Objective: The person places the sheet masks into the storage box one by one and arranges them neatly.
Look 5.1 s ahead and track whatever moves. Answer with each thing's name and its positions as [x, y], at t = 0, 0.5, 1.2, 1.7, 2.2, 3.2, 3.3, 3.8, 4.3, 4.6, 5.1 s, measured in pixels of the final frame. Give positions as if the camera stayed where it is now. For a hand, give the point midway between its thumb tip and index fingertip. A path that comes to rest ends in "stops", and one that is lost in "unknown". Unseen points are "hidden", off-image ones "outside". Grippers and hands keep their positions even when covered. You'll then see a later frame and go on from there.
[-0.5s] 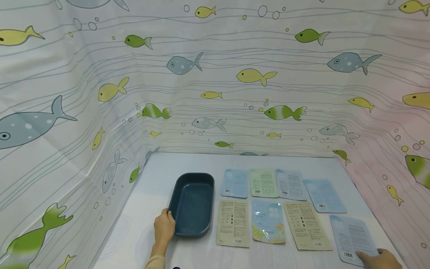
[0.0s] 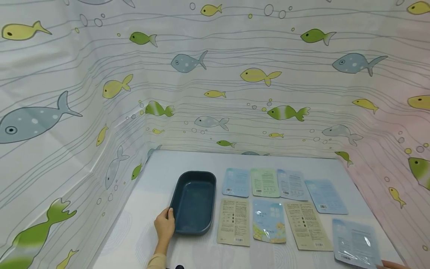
pale blue sheet mask packet with printed text: hidden hidden [294, 200] [272, 196] [250, 196] [212, 197] [210, 197] [205, 196] [195, 200] [192, 203] [191, 208]

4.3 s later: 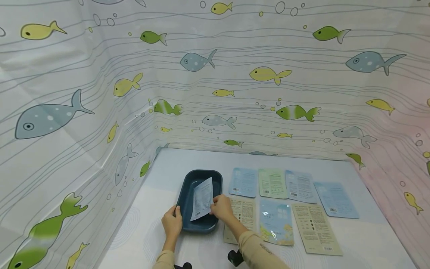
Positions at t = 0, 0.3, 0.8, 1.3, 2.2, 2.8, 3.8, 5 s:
pale blue sheet mask packet with printed text: [202, 199] [199, 201] [198, 206] stops
right hand: [208, 206] [205, 211] [201, 218] [201, 219] [199, 211] [213, 213] [256, 223] [304, 228]

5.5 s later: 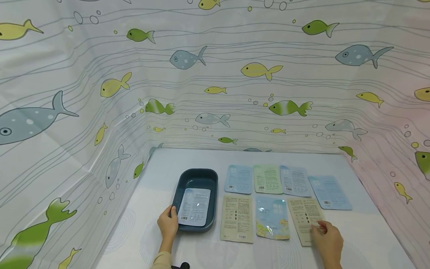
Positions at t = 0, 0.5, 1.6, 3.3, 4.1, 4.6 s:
beige sheet mask packet: [310, 220] [310, 221] [312, 221] [298, 212] [269, 207] [256, 202]
right hand: [315, 227] [321, 231] [330, 239] [316, 227] [285, 219] [271, 213]

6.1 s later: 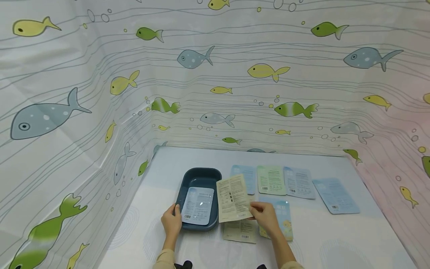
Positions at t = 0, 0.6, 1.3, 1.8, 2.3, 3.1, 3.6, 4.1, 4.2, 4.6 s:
beige sheet mask packet: [234, 198] [224, 198] [214, 198] [207, 201] [203, 202] [199, 203] stops
right hand: [246, 208] [235, 206] [224, 205] [215, 208] [210, 209] [206, 213] stops

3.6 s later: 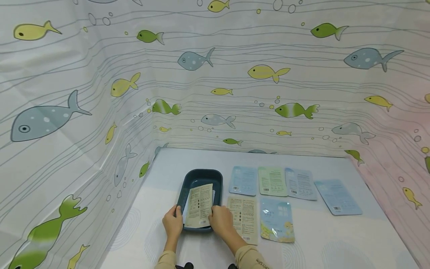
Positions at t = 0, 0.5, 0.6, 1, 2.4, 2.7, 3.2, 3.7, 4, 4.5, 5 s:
right hand: [207, 217] [207, 217] [207, 217] [207, 215] [222, 212] [229, 213] [238, 214] [247, 216] [252, 217] [258, 218] [267, 219]

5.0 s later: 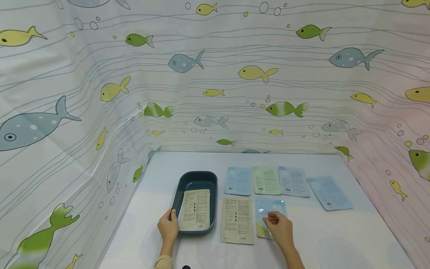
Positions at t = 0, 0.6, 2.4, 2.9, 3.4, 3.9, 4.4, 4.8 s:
blue sheet mask packet with yellow flowers: [269, 213] [269, 213] [273, 217] [272, 213] [267, 209] [258, 207] [251, 205] [244, 202]
right hand: [262, 218] [275, 224] [285, 234] [286, 232] [281, 228] [271, 224] [265, 220] [258, 218]

